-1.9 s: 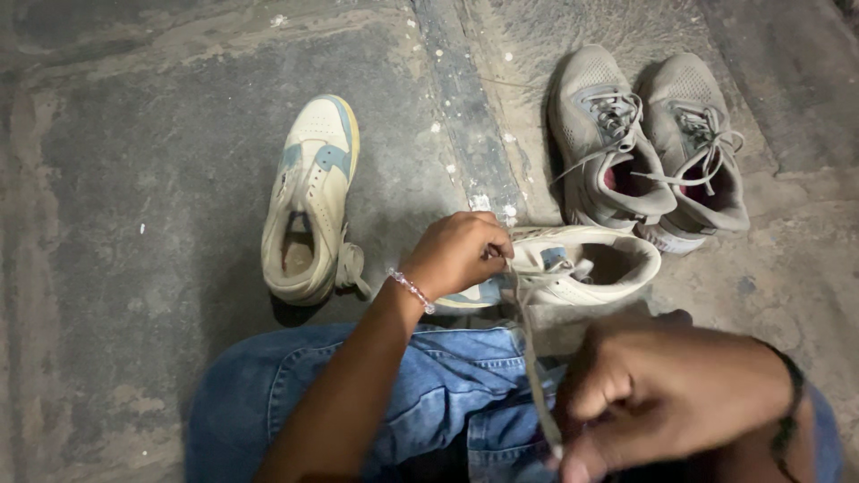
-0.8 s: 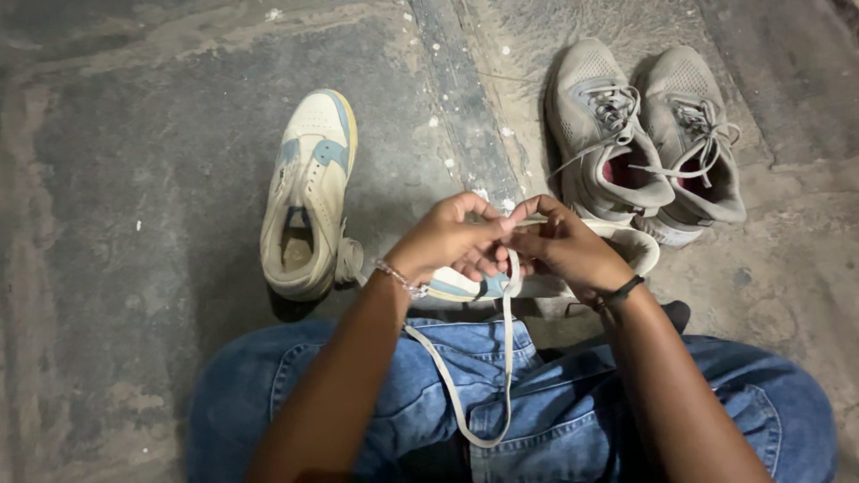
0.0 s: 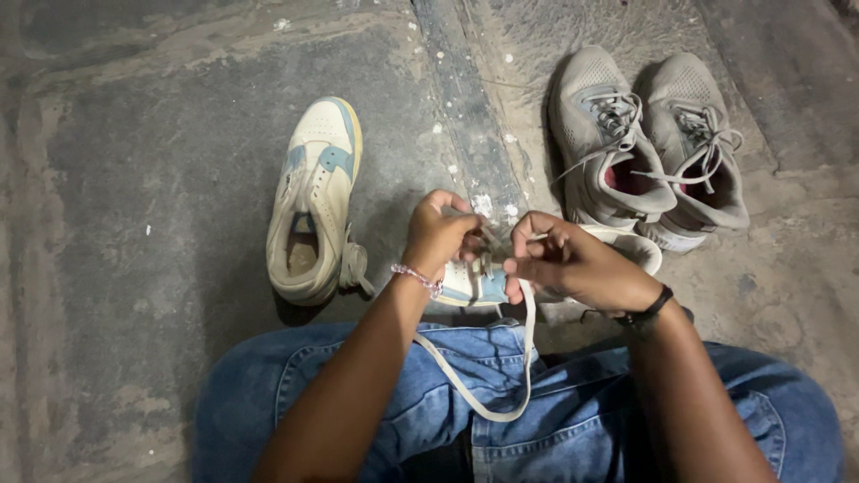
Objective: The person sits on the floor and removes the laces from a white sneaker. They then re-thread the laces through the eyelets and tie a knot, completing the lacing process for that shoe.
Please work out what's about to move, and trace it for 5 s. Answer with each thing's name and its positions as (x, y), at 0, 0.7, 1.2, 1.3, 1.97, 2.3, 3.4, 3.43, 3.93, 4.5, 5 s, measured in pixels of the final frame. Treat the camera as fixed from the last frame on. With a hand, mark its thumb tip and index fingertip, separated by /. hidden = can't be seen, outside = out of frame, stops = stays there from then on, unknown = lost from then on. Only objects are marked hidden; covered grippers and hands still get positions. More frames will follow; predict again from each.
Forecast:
white shoelace: (529, 315) (529, 296) (510, 373) (510, 371) (499, 289) (503, 270) (517, 265) (516, 263) (517, 247) (509, 243) (508, 229)
white and blue sneaker: (550, 278) (550, 278) (539, 265) (543, 263) (548, 217) (539, 205) (598, 278) stops
left hand: (480, 217)/(468, 209) (483, 212)/(469, 202) (499, 329)/(505, 236) (500, 325)/(503, 235) (491, 234)/(503, 191) (489, 230)/(491, 178) (507, 232)/(501, 241) (501, 227)/(497, 235) (505, 223)/(502, 230) (495, 211)/(493, 219) (529, 245)/(526, 256)
right hand: (512, 271)/(519, 262) (506, 259)/(522, 249) (511, 281)/(515, 243) (516, 276)/(519, 244) (508, 229)/(504, 194) (512, 246)/(495, 215) (526, 277)/(527, 205) (526, 278)/(525, 208) (533, 271)/(539, 200) (529, 273)/(528, 206) (532, 267)/(542, 192)

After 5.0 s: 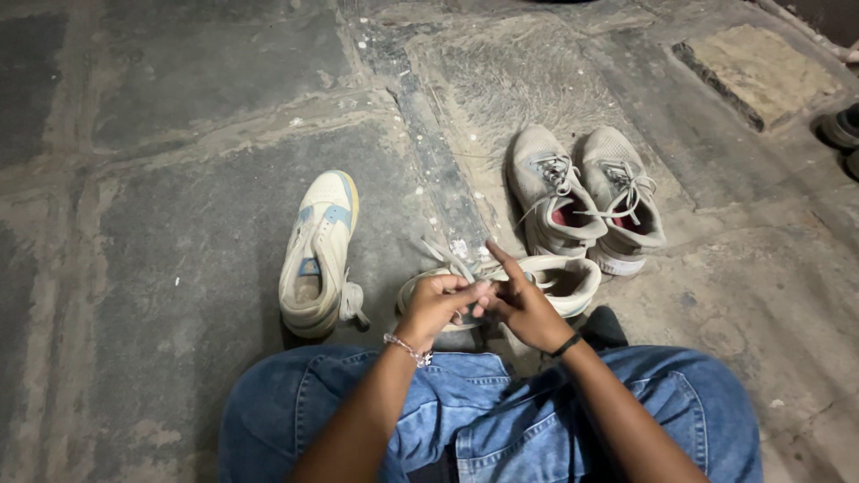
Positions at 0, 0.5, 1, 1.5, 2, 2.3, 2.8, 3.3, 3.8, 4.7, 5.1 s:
white shoelace: (464, 274) (449, 278) (449, 280) (461, 294) (459, 296) (456, 291) (465, 293) (468, 293) (467, 302) (466, 301) (428, 262)
white and blue sneaker: (513, 287) (513, 287) (513, 287) (513, 287) (513, 287) (513, 287) (504, 288) (504, 290) (498, 289) stops
left hand: (481, 285)/(482, 296) (423, 243)/(430, 257) (420, 253)/(385, 244) (488, 300)/(480, 276) (479, 302)/(470, 296) (475, 294)/(466, 290) (476, 292)/(462, 289) (468, 298)/(469, 289) (469, 302)/(465, 301) stops
right hand: (485, 302)/(487, 244) (481, 314)/(468, 268) (497, 322)/(474, 258) (493, 313)/(488, 243) (493, 303)/(488, 244) (494, 310)/(485, 261) (499, 310)/(493, 283) (490, 306)/(488, 288) (485, 312)/(479, 289) (491, 293)/(488, 291) (493, 294)/(487, 299)

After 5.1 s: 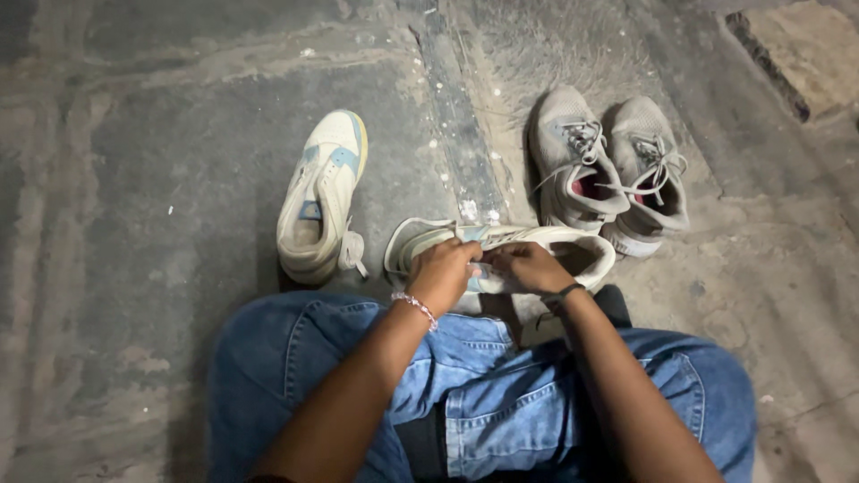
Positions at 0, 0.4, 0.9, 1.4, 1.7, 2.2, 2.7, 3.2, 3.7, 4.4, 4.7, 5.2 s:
white shoelace: (436, 224) (429, 224) (428, 228) (431, 220) (428, 221) (430, 224) (431, 223) (435, 225) (467, 238) (495, 241) (507, 239) (498, 233)
left hand: (476, 272)/(476, 262) (477, 274)/(471, 267) (480, 279)/(473, 270) (480, 275)/(477, 269) (481, 276)/(476, 271) (483, 283)/(475, 271) (484, 286)/(477, 267) (489, 290)/(484, 262) (487, 288)/(480, 263) (485, 282)/(479, 265) stops
right hand: (497, 263)/(491, 267) (498, 266)/(486, 266) (498, 269)/(484, 265) (499, 272)/(504, 275) (495, 269)/(498, 274) (494, 264)/(495, 267) (491, 264)/(496, 261) (493, 255)/(498, 257) (497, 248)/(509, 243) (503, 235)/(517, 227) (520, 227)/(532, 227) (491, 244)/(504, 250)

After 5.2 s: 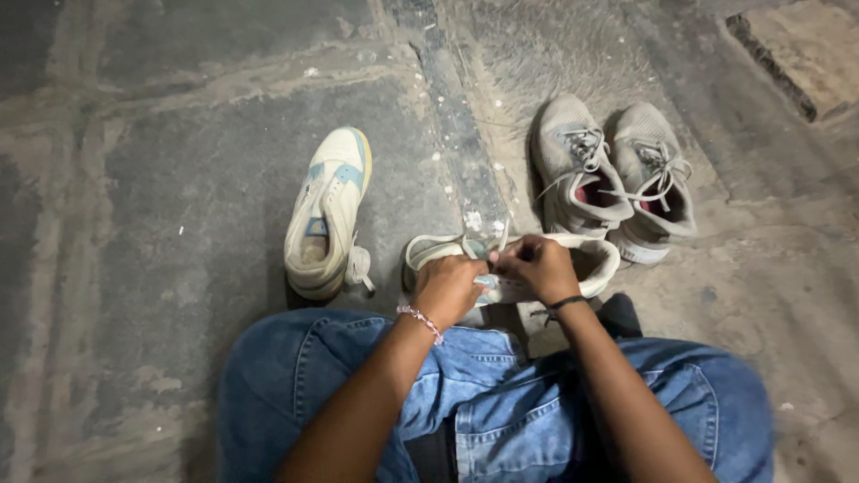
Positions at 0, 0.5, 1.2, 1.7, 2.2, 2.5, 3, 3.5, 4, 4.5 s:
white shoelace: (502, 244) (498, 244) (524, 245) (516, 250) (500, 251) (480, 276) (473, 270) (466, 257) stops
left hand: (488, 291)/(486, 277) (483, 291)/(484, 277) (481, 289)/(486, 275) (476, 290)/(480, 282) (483, 294)/(482, 284) (478, 286)/(477, 282) (465, 274)/(469, 267) (450, 244)/(450, 234) (463, 243)/(462, 235) (444, 251)/(465, 239)
right hand: (495, 256)/(509, 261) (496, 259)/(508, 266) (537, 226)/(540, 243) (539, 219)/(537, 249) (499, 267)/(506, 263) (494, 268)/(502, 261) (502, 259)/(510, 253) (501, 259)/(509, 257) (492, 264)/(502, 261) (496, 260)/(506, 252)

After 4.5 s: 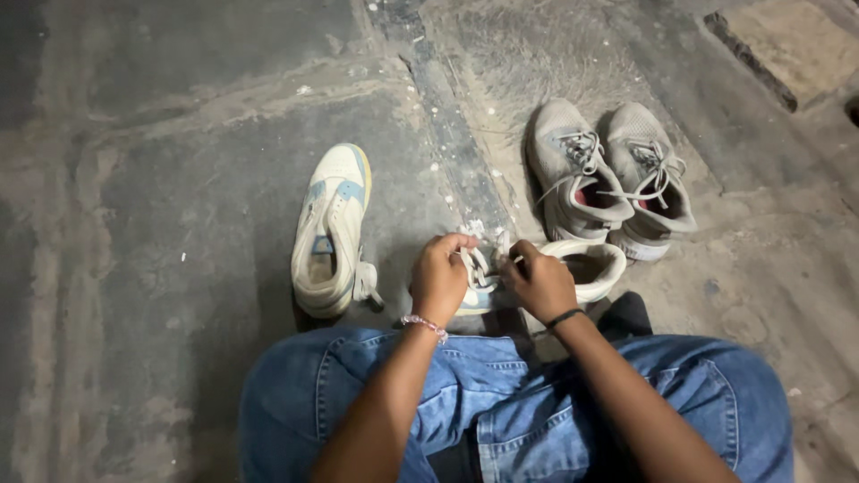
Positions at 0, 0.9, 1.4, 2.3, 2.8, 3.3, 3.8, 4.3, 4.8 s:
white shoelace: (478, 262) (484, 265) (474, 260) (479, 256) (477, 261) (478, 261) (500, 258) (511, 256) (503, 253)
left hand: (452, 257)/(473, 245) (478, 248)/(473, 254) (476, 268)/(462, 246) (475, 271)/(469, 257) (466, 250)/(466, 263) (464, 254)/(465, 260) (459, 256)/(462, 265) (458, 257)/(460, 267) (461, 265)/(463, 273)
right hand: (504, 263)/(514, 255) (507, 264)/(519, 258) (496, 273)/(507, 274) (491, 270)/(508, 273) (503, 253)/(517, 257) (495, 261)/(500, 263) (515, 240)/(520, 241) (497, 269)/(509, 276) (495, 276)/(498, 276)

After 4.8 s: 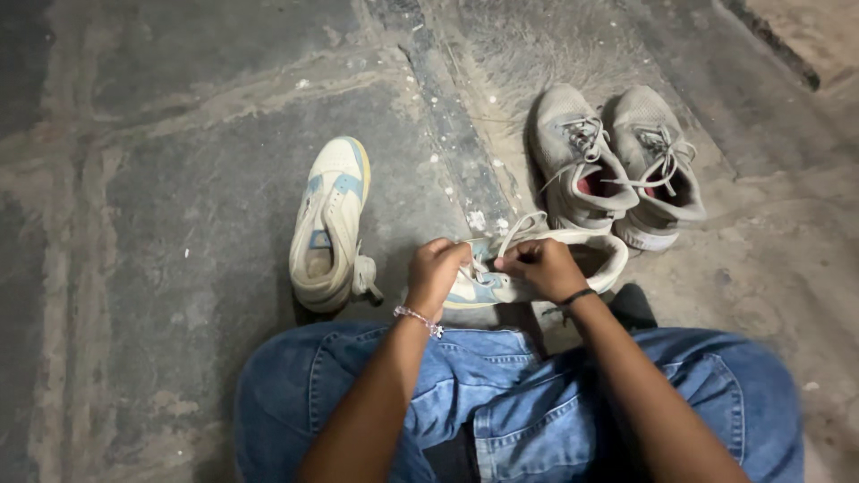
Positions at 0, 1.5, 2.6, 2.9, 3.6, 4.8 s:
white shoelace: (507, 241) (485, 232) (488, 242) (493, 237) (501, 233) (485, 246)
left hand: (464, 253)/(467, 262) (481, 256)/(474, 260) (485, 266)/(476, 265) (484, 266)/(473, 270) (485, 270)/(470, 250) (474, 265)/(475, 258)
right hand: (500, 264)/(503, 265) (491, 261)/(501, 263) (497, 265)/(501, 262) (502, 257)/(509, 252) (520, 235)/(526, 232) (495, 267)/(499, 264)

